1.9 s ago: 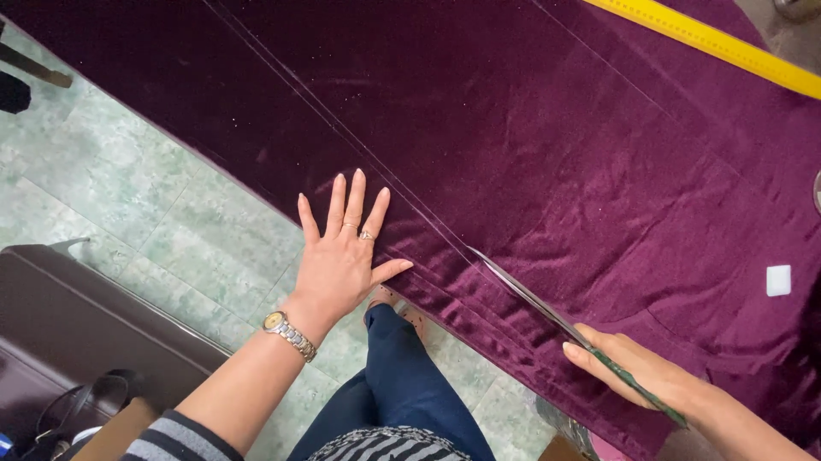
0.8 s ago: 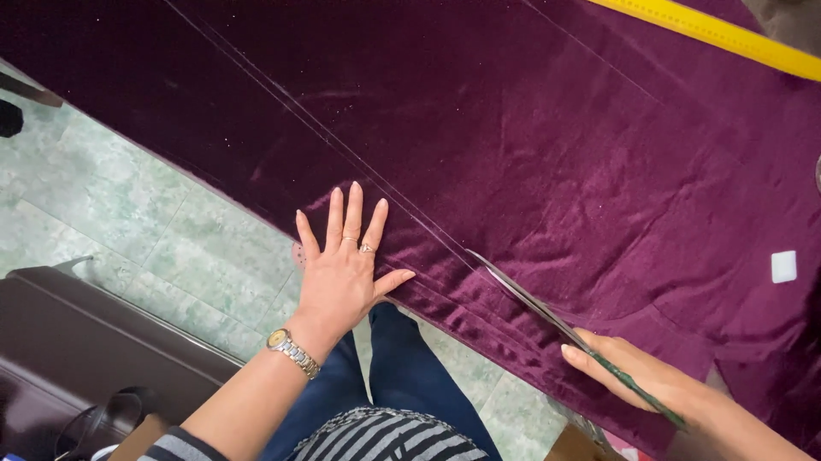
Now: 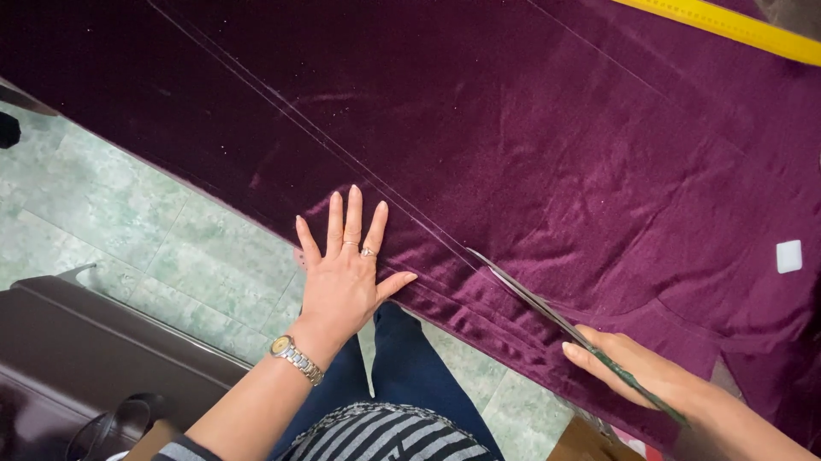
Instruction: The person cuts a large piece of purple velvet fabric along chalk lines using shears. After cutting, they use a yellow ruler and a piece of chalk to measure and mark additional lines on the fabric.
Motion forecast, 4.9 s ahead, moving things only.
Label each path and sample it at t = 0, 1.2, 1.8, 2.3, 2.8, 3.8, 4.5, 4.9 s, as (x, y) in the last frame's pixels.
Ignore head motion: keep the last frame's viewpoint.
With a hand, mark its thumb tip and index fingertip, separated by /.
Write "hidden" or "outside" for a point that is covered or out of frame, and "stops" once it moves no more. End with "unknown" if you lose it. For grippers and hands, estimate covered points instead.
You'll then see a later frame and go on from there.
large shears with green handles: (575, 334) (573, 335) (573, 336) (573, 336) (574, 336) (572, 336) (559, 324) (558, 322)
right hand: (564, 346)/(571, 367) (561, 345)/(586, 366) (562, 347)/(576, 367) (562, 347)/(574, 367) (562, 347)/(576, 369) (558, 346)/(553, 363) (549, 336)/(572, 354) (549, 337)/(573, 353)

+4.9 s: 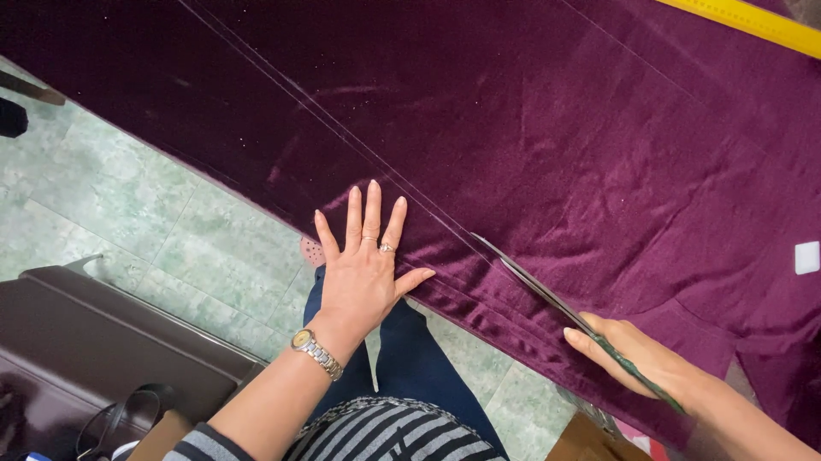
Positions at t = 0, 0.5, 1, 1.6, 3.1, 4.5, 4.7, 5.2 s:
large shears with green handles: (576, 319) (578, 320) (561, 305) (560, 305) (543, 290) (524, 272) (517, 265) (507, 257)
left hand: (434, 272)/(403, 198) (434, 271)/(403, 197) (433, 270)/(402, 196) (433, 270)/(401, 196) (373, 235)/(326, 151) (371, 233)/(322, 148) stops
right hand: (567, 334)/(591, 351) (565, 331)/(564, 344) (550, 319)/(569, 336) (548, 318)/(578, 333) (529, 303)/(545, 324) (508, 284)/(538, 300) (500, 276)/(519, 294) (492, 269)/(525, 283)

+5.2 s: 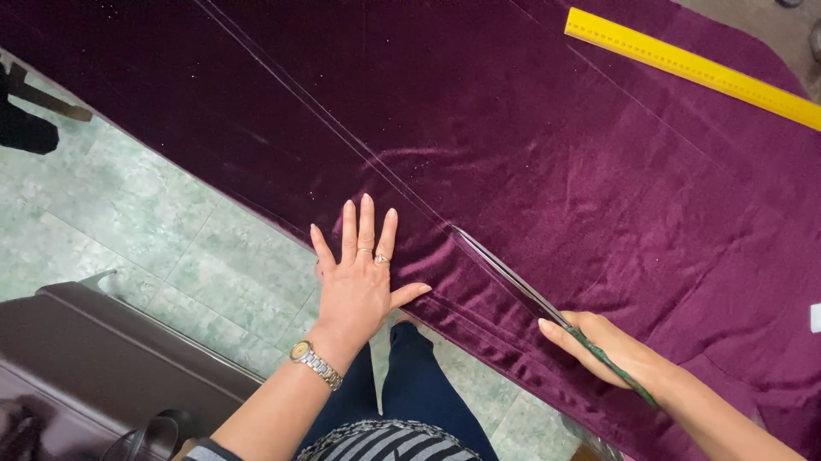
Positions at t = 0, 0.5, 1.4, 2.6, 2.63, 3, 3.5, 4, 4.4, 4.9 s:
large shears with green handles: (555, 315) (532, 290) (513, 272) (481, 247) (480, 248) (475, 238) (450, 221) (451, 221) (437, 205) (431, 205)
left hand: (430, 288)/(392, 209) (429, 286)/(391, 205) (356, 225)/(307, 137) (351, 225)/(303, 136) (351, 225)/(303, 136) (350, 224)/(300, 135) (349, 222)/(299, 134) (293, 171)/(227, 76) (265, 158)/(203, 58) (264, 159)/(200, 57)
right hand: (542, 326)/(573, 342) (520, 303)/(546, 319) (499, 284)/(528, 299) (466, 260)/(500, 274) (466, 260)/(500, 273) (459, 251)/(490, 265) (431, 232)/(469, 245) (437, 232)/(458, 251) (423, 219)/(443, 237) (415, 215)/(434, 234)

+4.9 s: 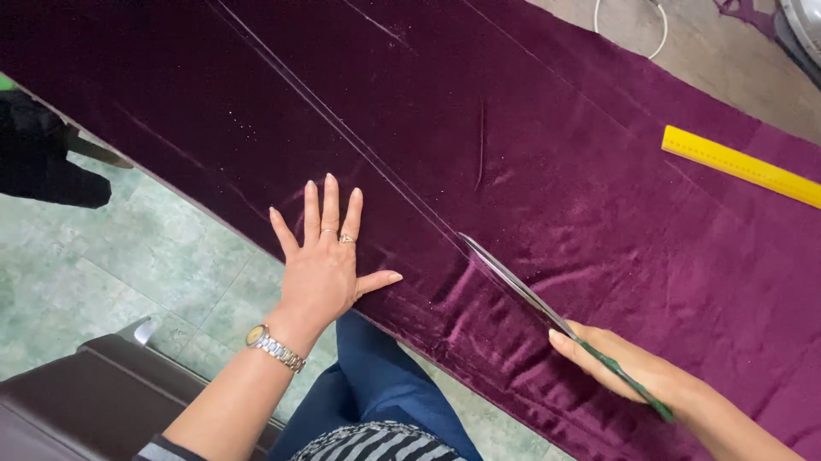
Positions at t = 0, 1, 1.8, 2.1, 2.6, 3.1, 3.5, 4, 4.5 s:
large shears with green handles: (564, 327) (523, 286) (510, 271) (492, 257) (494, 258) (465, 229) (468, 231) (436, 202) (432, 197)
left hand: (402, 277)/(356, 189) (399, 273)/(353, 183) (399, 273)/(351, 181) (398, 273)/(350, 181) (377, 250)/(320, 156) (313, 191)/(251, 97) (312, 187)/(249, 91) stops
right hand: (551, 336)/(568, 355) (510, 300)/(532, 317) (494, 283)/(523, 300) (478, 268)/(505, 285) (479, 268)/(507, 283) (452, 242)/(478, 260) (451, 244)/(481, 257) (421, 213)/(447, 232) (415, 210)/(447, 224)

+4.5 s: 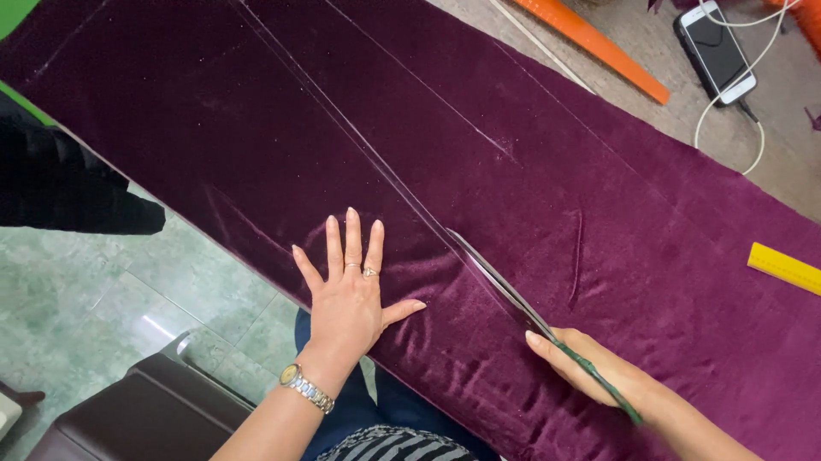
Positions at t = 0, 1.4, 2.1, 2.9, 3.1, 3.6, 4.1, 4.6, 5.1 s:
large shears with green handles: (543, 327) (510, 292) (496, 274) (475, 250) (469, 247) (447, 226) (438, 216) (416, 195) (396, 166)
left hand: (426, 307)/(379, 222) (352, 234)/(298, 143) (350, 233)/(293, 140) (345, 230)/(286, 133) (301, 185)/(235, 89) (272, 170)/(213, 70) stops
right hand: (526, 338)/(559, 358) (495, 301)/(521, 322) (479, 284)/(505, 307) (459, 262)/(487, 281) (456, 259)/(479, 278) (433, 236)/(458, 256) (422, 225)/(446, 245) (400, 205)/(428, 224) (380, 175)/(407, 195)

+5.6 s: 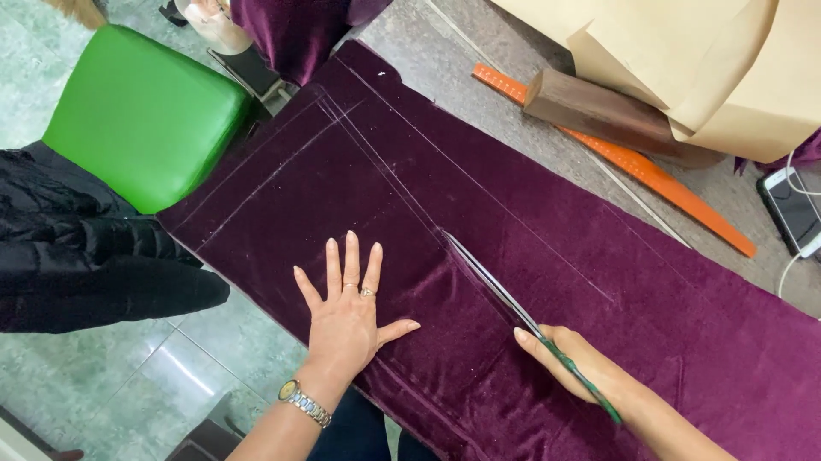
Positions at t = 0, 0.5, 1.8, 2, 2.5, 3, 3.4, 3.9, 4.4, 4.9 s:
large shears with green handles: (530, 324) (514, 305) (490, 278) (481, 268) (471, 255) (451, 235) (442, 225) (433, 216) (413, 192) (407, 184)
left hand: (419, 326)/(378, 244) (349, 248)/(296, 177) (345, 246)/(289, 173) (345, 246)/(288, 172) (346, 247)/(287, 171) (331, 212)/(276, 133) stops
right hand: (517, 335)/(551, 353) (498, 312)/(528, 332) (470, 285)/(507, 305) (465, 276)/(495, 297) (454, 265)/(490, 283) (432, 241)/(466, 263) (425, 233)/(458, 251) (414, 221)/(447, 248) (396, 199)/(428, 228) (385, 190)/(421, 219)

